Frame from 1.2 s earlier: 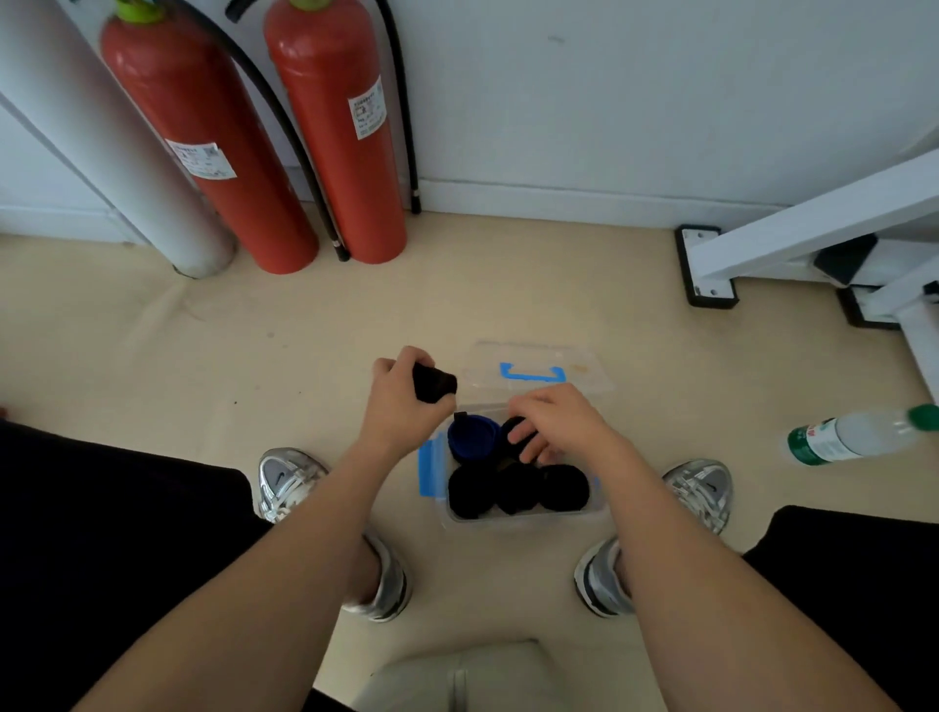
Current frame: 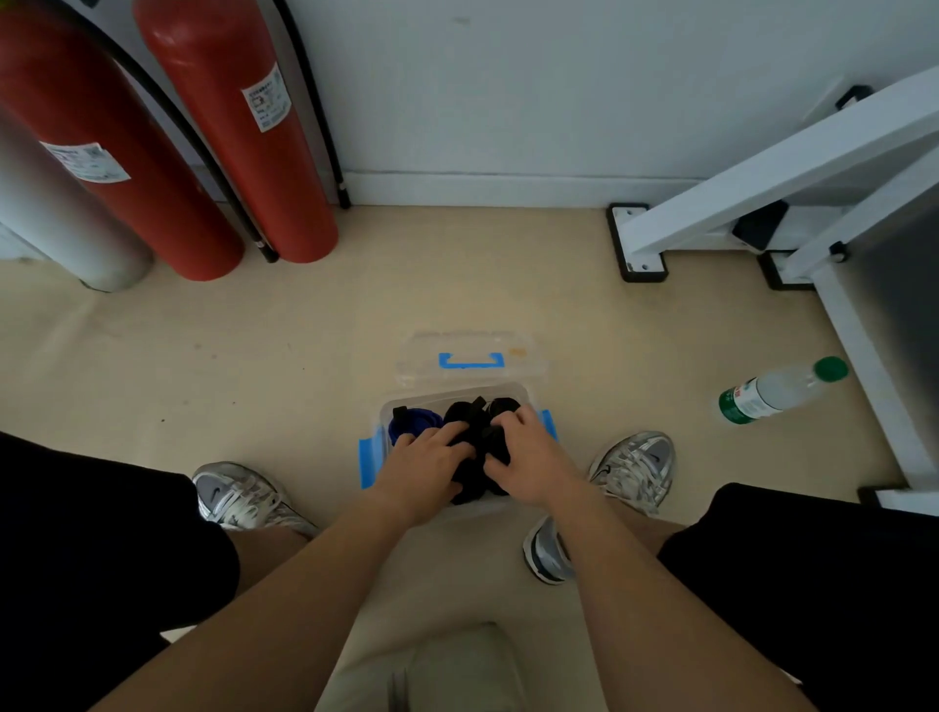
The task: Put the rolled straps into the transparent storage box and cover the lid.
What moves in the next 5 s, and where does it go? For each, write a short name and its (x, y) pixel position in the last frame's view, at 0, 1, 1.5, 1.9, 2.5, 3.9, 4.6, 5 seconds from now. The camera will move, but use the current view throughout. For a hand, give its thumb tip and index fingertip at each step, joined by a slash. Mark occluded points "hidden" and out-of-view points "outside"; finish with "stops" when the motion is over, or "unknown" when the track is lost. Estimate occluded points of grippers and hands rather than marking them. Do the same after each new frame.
clear lid with blue handle: (471, 358) (471, 358) (471, 358) (471, 358) (471, 358) (463, 363) (447, 429) (451, 430)
black rolled strap: (464, 417) (458, 422) (455, 421) (457, 423) (457, 421) (445, 422) stops
left hand: (458, 478)/(474, 444) (451, 487)/(469, 438) (451, 484)/(469, 440) (450, 482)/(470, 441) (454, 480)/(471, 445) (386, 446)/(365, 480) (383, 432)/(362, 459) (389, 437)/(360, 428)
right hand: (485, 458)/(496, 426) (481, 442)/(493, 440) (479, 443)/(490, 439) (491, 445)/(490, 418) (495, 447)/(501, 453) (488, 394)/(468, 365) (439, 493)/(436, 481) (506, 425)/(539, 436)

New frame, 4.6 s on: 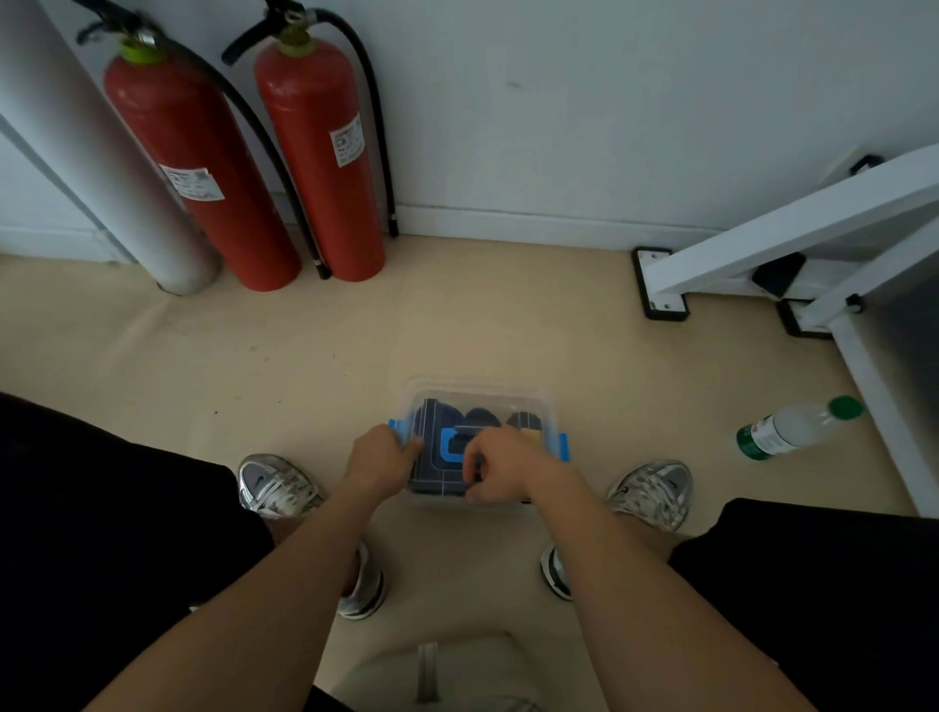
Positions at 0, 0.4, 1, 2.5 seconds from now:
transparent storage box with blue latches: (478, 452) (479, 451) (480, 461) (412, 283)
clear lid with blue handle: (478, 437) (480, 441) (480, 452) (412, 278)
black rolled strap: (481, 420) (481, 420) (481, 420) (407, 249)
black rolled strap: (524, 424) (524, 424) (524, 424) (447, 263)
left hand: (420, 435)/(398, 459) (424, 441)/(397, 431) (421, 451)/(391, 453) (375, 329)/(365, 303)
right hand: (469, 495)/(467, 483) (533, 438)/(564, 451) (522, 451)/(568, 450) (459, 322)/(458, 301)

